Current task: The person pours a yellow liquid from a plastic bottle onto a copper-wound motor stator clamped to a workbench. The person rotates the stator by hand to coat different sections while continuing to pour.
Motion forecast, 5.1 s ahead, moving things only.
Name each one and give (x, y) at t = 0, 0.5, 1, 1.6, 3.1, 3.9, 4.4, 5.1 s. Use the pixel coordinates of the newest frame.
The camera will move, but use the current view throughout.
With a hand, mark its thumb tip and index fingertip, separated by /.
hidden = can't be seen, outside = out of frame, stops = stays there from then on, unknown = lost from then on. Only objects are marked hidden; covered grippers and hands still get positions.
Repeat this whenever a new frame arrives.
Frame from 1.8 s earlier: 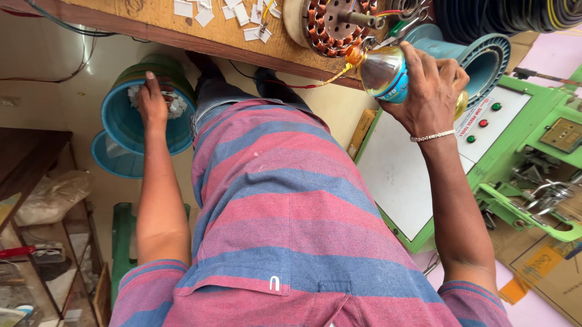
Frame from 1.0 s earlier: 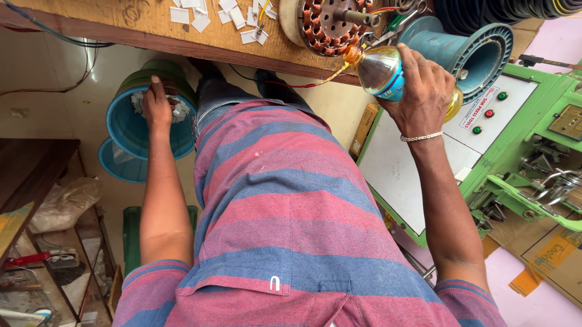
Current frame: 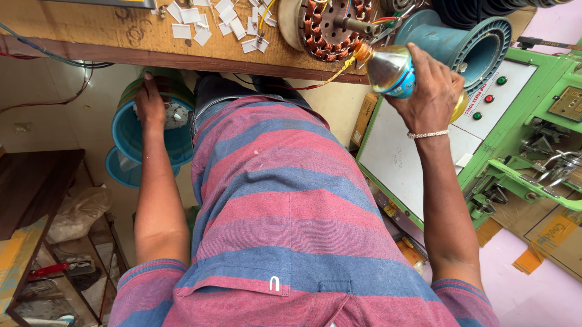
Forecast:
plastic bottle of yellow liquid with blue label: (409, 76) (410, 76) (408, 74) (402, 81) (404, 84) (410, 58) (379, 78) (433, 84)
copper-wound motor stator: (336, 25) (336, 25) (336, 25) (336, 25) (336, 25) (336, 25) (334, 10) (291, 14)
left hand: (146, 73)/(165, 83) (146, 71)/(166, 82) (147, 72)/(167, 82) (151, 81)/(171, 90) (146, 81)/(168, 89) (202, 84)/(203, 89) outside (256, 65)/(264, 65)
right hand: (380, 93)/(412, 49) (379, 94)/(413, 46) (380, 95)/(410, 48) (379, 97)/(404, 45) (384, 102)/(404, 55) (384, 75)/(436, 22) (362, 83)/(403, 57) (399, 87)/(474, 77)

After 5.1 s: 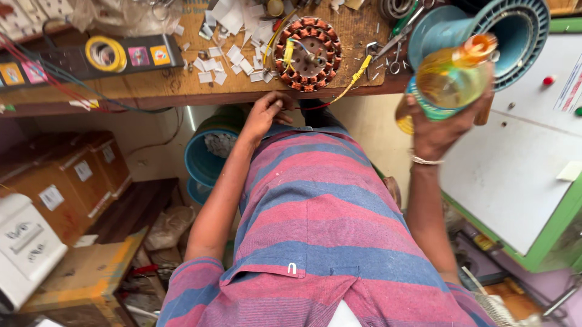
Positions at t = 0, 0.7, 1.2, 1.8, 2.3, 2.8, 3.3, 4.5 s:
plastic bottle of yellow liquid with blue label: (441, 89) (546, 34) (427, 6) outside outside outside (418, 33) (398, 107)
copper-wound motor stator: (307, 55) (313, 58) (314, 59) (314, 59) (314, 59) (314, 59) (314, 59) (335, 53)
left hand: (282, 101)/(291, 100) (254, 52)/(287, 44) (278, 103)/(286, 95) (220, 126)/(229, 124) (221, 134)/(229, 133) (220, 137)/(230, 138) (218, 136)/(229, 138) (333, 58)/(341, 26)
right hand: (404, 98)/(488, 74) (507, 57)/outside (409, 46)/outside (415, 30)/outside (397, 44)/outside (404, 35)/outside (404, 68)/outside (380, 126)/(412, 79)

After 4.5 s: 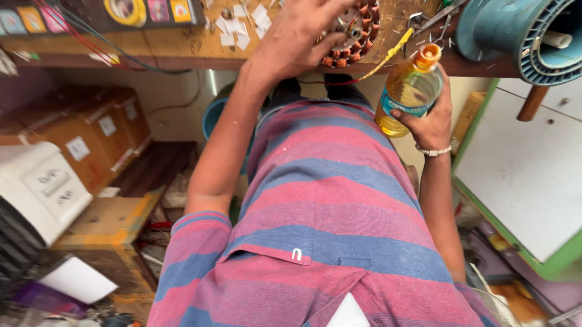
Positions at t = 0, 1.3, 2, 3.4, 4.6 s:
plastic bottle of yellow liquid with blue label: (409, 95) (463, 82) outside outside outside
copper-wound motor stator: (346, 31) (336, 23) stops
left hand: (341, 37)/(352, 0) (277, 87)/(273, 75) (251, 125)/(254, 125) (245, 113)/(250, 113) (243, 112)/(250, 113)
right hand: (388, 114)/(429, 66) (425, 109)/(510, 43) (425, 4)/outside (411, 17)/outside (425, 21)/outside

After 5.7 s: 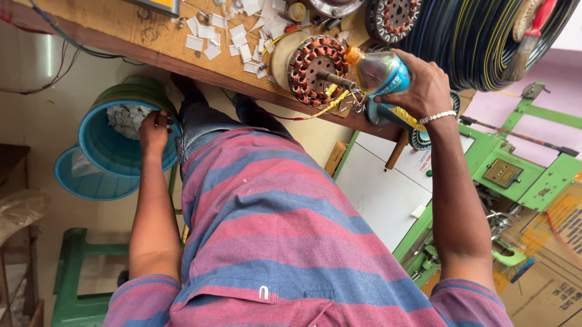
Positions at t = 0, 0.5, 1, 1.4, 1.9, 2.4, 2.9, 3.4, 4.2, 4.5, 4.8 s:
plastic bottle of yellow liquid with blue label: (393, 84) (390, 83) (388, 89) (385, 91) (362, 129) (376, 123) (354, 135) (365, 119) stops
left hand: (161, 109)/(167, 112) (152, 107)/(166, 113) (147, 109)/(163, 115) (161, 114)/(168, 116) (161, 112)/(169, 114) (157, 90)/(161, 94) (155, 89)/(161, 93) (155, 90)/(165, 97) (145, 89)/(160, 97) (144, 91)/(160, 101) (138, 88)/(155, 98)
right hand: (376, 104)/(394, 53) (376, 104)/(391, 55) (374, 112)/(389, 59) (372, 113)/(392, 60) (352, 137)/(369, 106) (360, 132)/(394, 98) (339, 146)/(367, 109) (340, 136)/(376, 96) (349, 136)/(375, 97) stops

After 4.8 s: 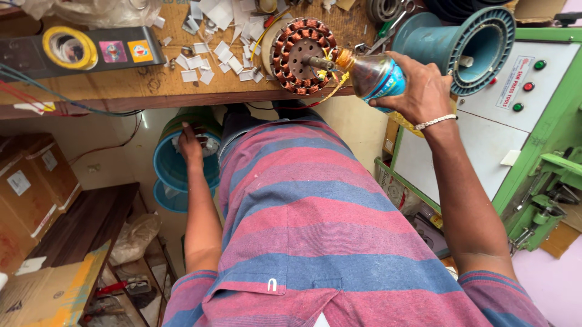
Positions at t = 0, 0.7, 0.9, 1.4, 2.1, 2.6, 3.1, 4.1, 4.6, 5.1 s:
plastic bottle of yellow liquid with blue label: (386, 84) (386, 83) (383, 74) (385, 66) (382, 70) (381, 69) (413, 65) (410, 26) (408, 6) outside
left hand: (184, 123)/(201, 125) (186, 122)/(205, 124) (185, 123)/(204, 125) (181, 122)/(201, 124) (182, 122)/(202, 125) (197, 125)/(206, 126) (192, 124)/(208, 127) (193, 133)/(214, 132) stops
right hand: (373, 107)/(388, 55) (372, 106)/(385, 53) (369, 98)/(382, 44) (372, 86)/(385, 34) (368, 86)/(380, 42) (368, 92)/(384, 36) (393, 104)/(419, 24) unknown

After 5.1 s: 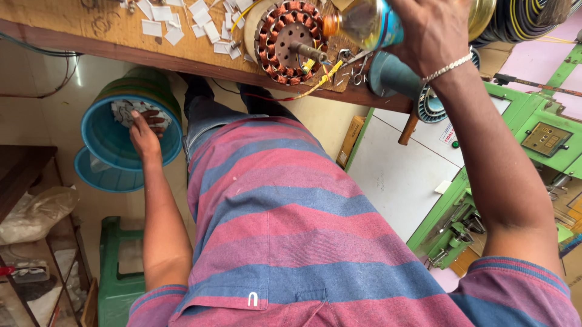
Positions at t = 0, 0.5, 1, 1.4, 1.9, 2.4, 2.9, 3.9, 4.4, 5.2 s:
plastic bottle of yellow liquid with blue label: (405, 18) (397, 7) outside outside outside (393, 3) (380, 45) (302, 23) (311, 30) (311, 30)
copper-wound motor stator: (292, 43) (292, 43) (292, 43) (292, 43) (292, 43) (292, 43) (292, 43) (292, 43) (229, 36) (286, 102)
left hand: (131, 110)/(157, 113) (132, 109)/(157, 111) (132, 112)/(157, 114) (135, 115)/(159, 117) (138, 120)/(162, 119) (136, 119)/(160, 117) (121, 114)/(146, 116) (189, 77)/(191, 59) (232, 61)/(233, 34) (282, 110)/(268, 95)
right hand: (384, 49)/outside (375, 45)/outside (372, 32)/outside (358, 31)/outside (364, 39)/outside (380, 48)/outside (352, 66)/(410, 27) (274, 34)/(334, 21) (291, 83)/(335, 66) (335, 147)/(324, 115)

